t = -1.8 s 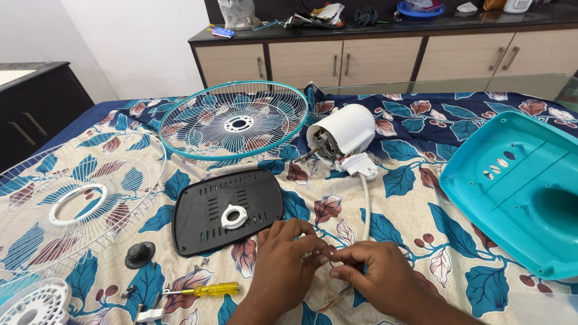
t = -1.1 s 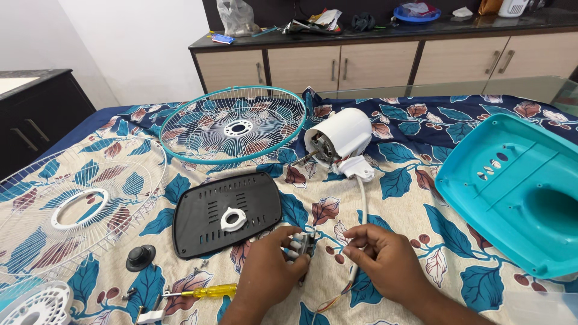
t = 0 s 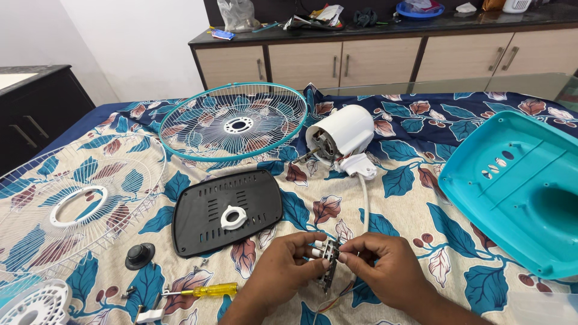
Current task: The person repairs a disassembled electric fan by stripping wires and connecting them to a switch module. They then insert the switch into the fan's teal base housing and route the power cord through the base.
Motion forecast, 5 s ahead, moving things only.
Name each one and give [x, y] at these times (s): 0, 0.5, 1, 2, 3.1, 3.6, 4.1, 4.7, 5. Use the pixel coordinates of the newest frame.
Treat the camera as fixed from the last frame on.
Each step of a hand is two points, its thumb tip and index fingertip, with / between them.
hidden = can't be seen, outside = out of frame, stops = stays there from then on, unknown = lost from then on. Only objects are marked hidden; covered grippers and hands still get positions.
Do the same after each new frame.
push-button switch module: [327, 257] [326, 259] [328, 262] [328, 265] [329, 263] [326, 264] [302, 248] [306, 250] [306, 250]
white motor cable with thin coloured wires: [366, 229] [366, 230] [366, 231] [366, 234] [366, 222] [367, 222] [364, 244] [363, 239] [363, 238]
left hand: [328, 265]/[328, 241] [329, 265]/[329, 242] [331, 271]/[328, 246] [332, 274]/[330, 248] [330, 276]/[330, 244] [329, 274]/[329, 245] [307, 253]/[297, 225] [308, 285]/[312, 269] [307, 323]/[316, 305]
right hand: [344, 259]/[343, 254] [345, 261]/[342, 254] [345, 260]/[342, 253] [345, 273]/[344, 270] [343, 260]/[351, 246] [343, 258]/[353, 246] [381, 263]/[354, 248] [351, 308]/[339, 289] [354, 300]/[354, 292]

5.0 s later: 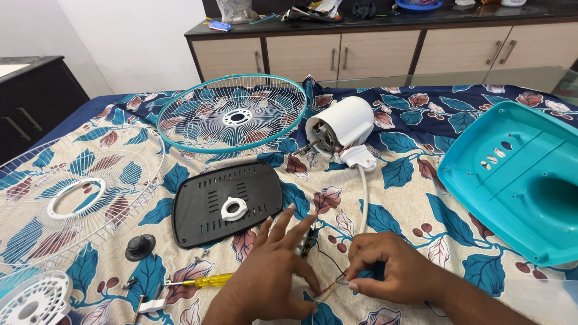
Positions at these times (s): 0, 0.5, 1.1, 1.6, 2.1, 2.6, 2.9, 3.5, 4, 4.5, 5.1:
white motor cable with thin coloured wires: [363, 227] [364, 223] [364, 224] [363, 219] [363, 218] [365, 219] [366, 219] [377, 209] [375, 210] [374, 212] [376, 217]
left hand: [308, 311]/[317, 293] [312, 292]/[312, 287] [341, 287]/[331, 260] [322, 268]/[317, 259] [333, 253]/[327, 247] [336, 255]/[328, 243] [328, 245]/[326, 240] [329, 256]/[325, 246] [316, 292]/[321, 279] [330, 259]/[328, 253] [332, 260]/[334, 246]
right hand: [354, 289]/[354, 281] [358, 317]/[339, 251] [339, 278]/[332, 249] [349, 266]/[335, 241] [331, 267]/[333, 234] [336, 260]/[336, 236] [341, 257]/[345, 244] [351, 240]/[350, 218] [356, 246]/[347, 226] [332, 279]/[338, 251] [336, 263]/[345, 246]

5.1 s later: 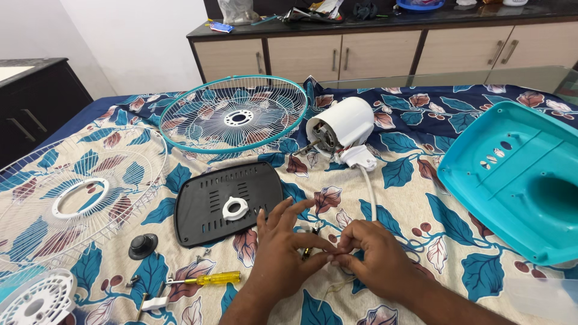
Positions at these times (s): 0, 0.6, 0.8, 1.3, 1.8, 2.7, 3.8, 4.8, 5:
push-button switch module: [308, 246] [308, 246] [308, 246] [308, 246] [303, 240] [316, 241] [318, 242] stops
left hand: [330, 260]/[332, 246] [330, 246]/[326, 242] [324, 252]/[327, 234] [325, 250]/[323, 239] [306, 260]/[299, 227] [307, 248]/[309, 232] [312, 251]/[311, 231] [317, 249]/[313, 232] [321, 251]/[313, 234]
right hand: [335, 263]/[343, 246] [335, 260]/[334, 250] [336, 256]/[335, 246] [334, 257]/[329, 247] [336, 260]/[329, 248] [338, 253]/[334, 243] [339, 255]/[337, 248] [338, 251]/[341, 246] [338, 250]/[342, 246]

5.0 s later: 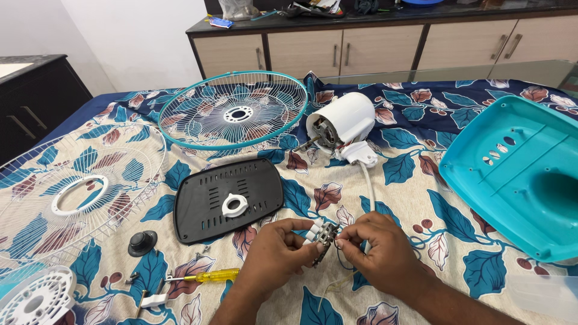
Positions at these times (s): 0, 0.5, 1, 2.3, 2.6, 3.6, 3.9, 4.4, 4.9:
push-button switch module: [323, 237] [318, 237] [313, 230] [313, 230] [313, 230] [309, 236] [307, 234] [319, 233] [319, 233]
left hand: [322, 247]/[315, 230] [317, 243]/[310, 228] [329, 250]/[323, 244] [323, 237]/[316, 244] [333, 249]/[323, 239] [309, 244]/[300, 224] [309, 240]/[305, 211] [336, 240]/[333, 238] [334, 248]/[331, 247]
right hand: [340, 247]/[344, 243] [341, 247]/[345, 242] [333, 252]/[336, 245] [334, 255]/[333, 245] [336, 252]/[335, 240] [337, 248]/[337, 244] [340, 241]/[341, 238] [340, 241]/[338, 238] [346, 244]/[339, 231]

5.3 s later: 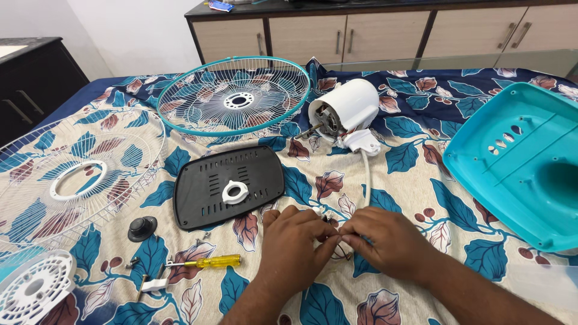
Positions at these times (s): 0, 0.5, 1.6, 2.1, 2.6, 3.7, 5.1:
push-button switch module: [326, 222] [326, 222] hidden hidden hidden [312, 219] [327, 225]
left hand: [339, 241]/[334, 238] [339, 237]/[335, 236] [342, 240]/[340, 239] [340, 239]/[335, 238] [338, 232]/[335, 233] [314, 224]/[306, 215] [325, 226]/[322, 222]
right hand: [345, 242]/[346, 235] [348, 218]/[360, 237] [354, 213]/[365, 234] [343, 230]/[350, 232] [358, 220]/[356, 224] [346, 239]/[341, 228] [345, 234]/[344, 227]

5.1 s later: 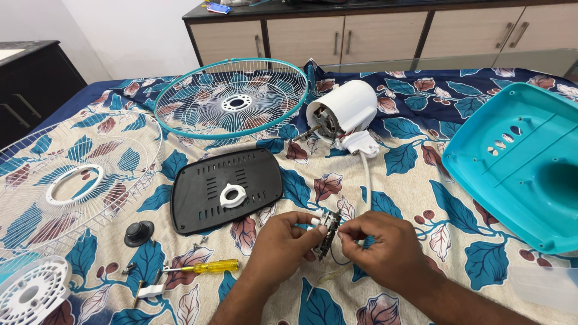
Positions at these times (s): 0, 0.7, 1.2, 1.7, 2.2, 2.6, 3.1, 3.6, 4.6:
left hand: [324, 231]/[321, 227] [330, 237]/[314, 226] [332, 240]/[313, 228] [335, 242]/[315, 228] [335, 250]/[316, 229] [329, 242]/[318, 231] [333, 244]/[316, 225] [333, 247]/[317, 226] [340, 260]/[332, 242]
right hand: [345, 240]/[344, 232] [343, 240]/[344, 232] [342, 240]/[344, 233] [339, 242]/[341, 228] [338, 246]/[334, 231] [345, 241]/[344, 238] [341, 238]/[348, 225] [345, 237]/[355, 225] [347, 259]/[351, 260]

